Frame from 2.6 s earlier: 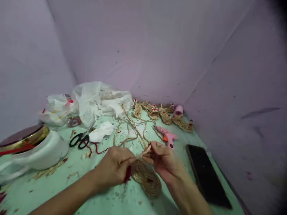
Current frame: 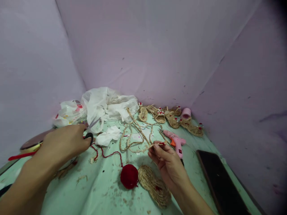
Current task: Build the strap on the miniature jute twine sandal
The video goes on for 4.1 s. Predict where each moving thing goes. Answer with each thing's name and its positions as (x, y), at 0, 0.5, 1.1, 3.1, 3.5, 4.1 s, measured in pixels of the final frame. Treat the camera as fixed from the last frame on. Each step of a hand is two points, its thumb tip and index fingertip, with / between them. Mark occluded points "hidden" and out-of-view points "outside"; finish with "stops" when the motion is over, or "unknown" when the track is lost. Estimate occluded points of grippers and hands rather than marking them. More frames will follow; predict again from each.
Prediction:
black-handled scissors: (89, 133) (136, 156) (135, 156) (94, 139) stops
braided jute twine with red tip: (147, 149) (151, 145) (151, 148) (150, 146) (148, 149) (151, 156)
left hand: (92, 134)/(86, 134) (125, 171)/(135, 158) (124, 170)/(133, 162) unknown
right hand: (155, 144)/(156, 144) (156, 145)/(155, 143) (151, 149)/(151, 145) (157, 144)/(156, 143) (155, 147)/(154, 144) (159, 145)/(157, 147)

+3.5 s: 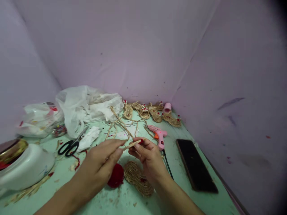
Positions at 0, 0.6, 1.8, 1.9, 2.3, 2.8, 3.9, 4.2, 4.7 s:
red yarn ball: (116, 176) (116, 176) (116, 176) (115, 173) (96, 169) hidden hidden (94, 157) (41, 151)
braided jute twine with red tip: (129, 146) (132, 152) (130, 146) (130, 145) (129, 147) (130, 160) (130, 168) (139, 159) (133, 164)
left hand: (121, 152)/(124, 155) (125, 157)/(118, 170) (120, 158)/(120, 155) (120, 173)/(118, 169) (92, 173)/(98, 169) (122, 161)/(125, 167) (115, 170)/(113, 161) (93, 159)/(92, 152) (85, 141)/(90, 139)
right hand: (135, 143)/(135, 140) (139, 140)/(138, 143) (134, 142)/(135, 138) (135, 141)/(136, 137) (134, 144)/(135, 141) (138, 168)/(137, 156) (140, 167)/(140, 170) (151, 160)/(151, 157) (146, 168)/(145, 163)

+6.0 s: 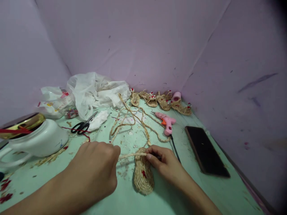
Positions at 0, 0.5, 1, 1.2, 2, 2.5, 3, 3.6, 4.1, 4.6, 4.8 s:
braided jute twine with red tip: (132, 155) (121, 128) (124, 129) (125, 128) (137, 167) (141, 163) (142, 152) (143, 151) (143, 153) (143, 155) (143, 155)
left hand: (112, 160)/(107, 170) (129, 101)/(128, 105) (128, 104)/(127, 102) (127, 104)/(127, 103) (128, 165)/(129, 170) (131, 161)/(133, 165) (132, 157)/(133, 160) (134, 156)/(132, 163) (133, 159)/(134, 163) (134, 161)/(132, 166) (133, 161)/(131, 167)
right hand: (146, 155)/(143, 159) (153, 114)/(152, 118) (140, 107)/(140, 107) (140, 105)/(141, 107) (158, 163)/(150, 161) (153, 174)/(150, 176) (157, 158)/(154, 157) (153, 158)/(151, 158) stops

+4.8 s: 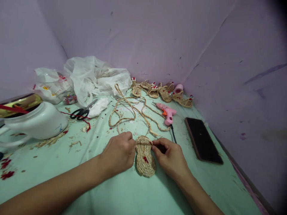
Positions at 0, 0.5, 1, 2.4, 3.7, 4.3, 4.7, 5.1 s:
left hand: (133, 147)/(131, 152) (132, 144)/(135, 149) (133, 143)/(135, 146) stops

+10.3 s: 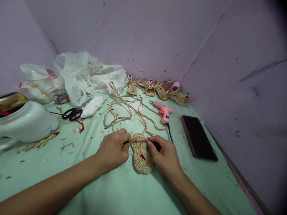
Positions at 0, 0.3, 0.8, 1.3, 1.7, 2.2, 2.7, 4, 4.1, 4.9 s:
left hand: (128, 143)/(128, 147) (128, 143)/(128, 147) (128, 143)/(128, 147) (129, 142)/(132, 144) (131, 144)/(133, 146) (134, 140)/(135, 146) (135, 142)/(137, 148) (135, 143)/(135, 148) (135, 143)/(135, 148) (125, 143)/(126, 147)
right hand: (148, 142)/(145, 142) (148, 142)/(145, 142) (148, 142)/(145, 141) (148, 141)/(144, 141) (152, 143)/(148, 140) (145, 143)/(141, 141) (143, 144)/(140, 142) (144, 144)/(139, 145) (143, 144)/(139, 145) (153, 143)/(150, 142)

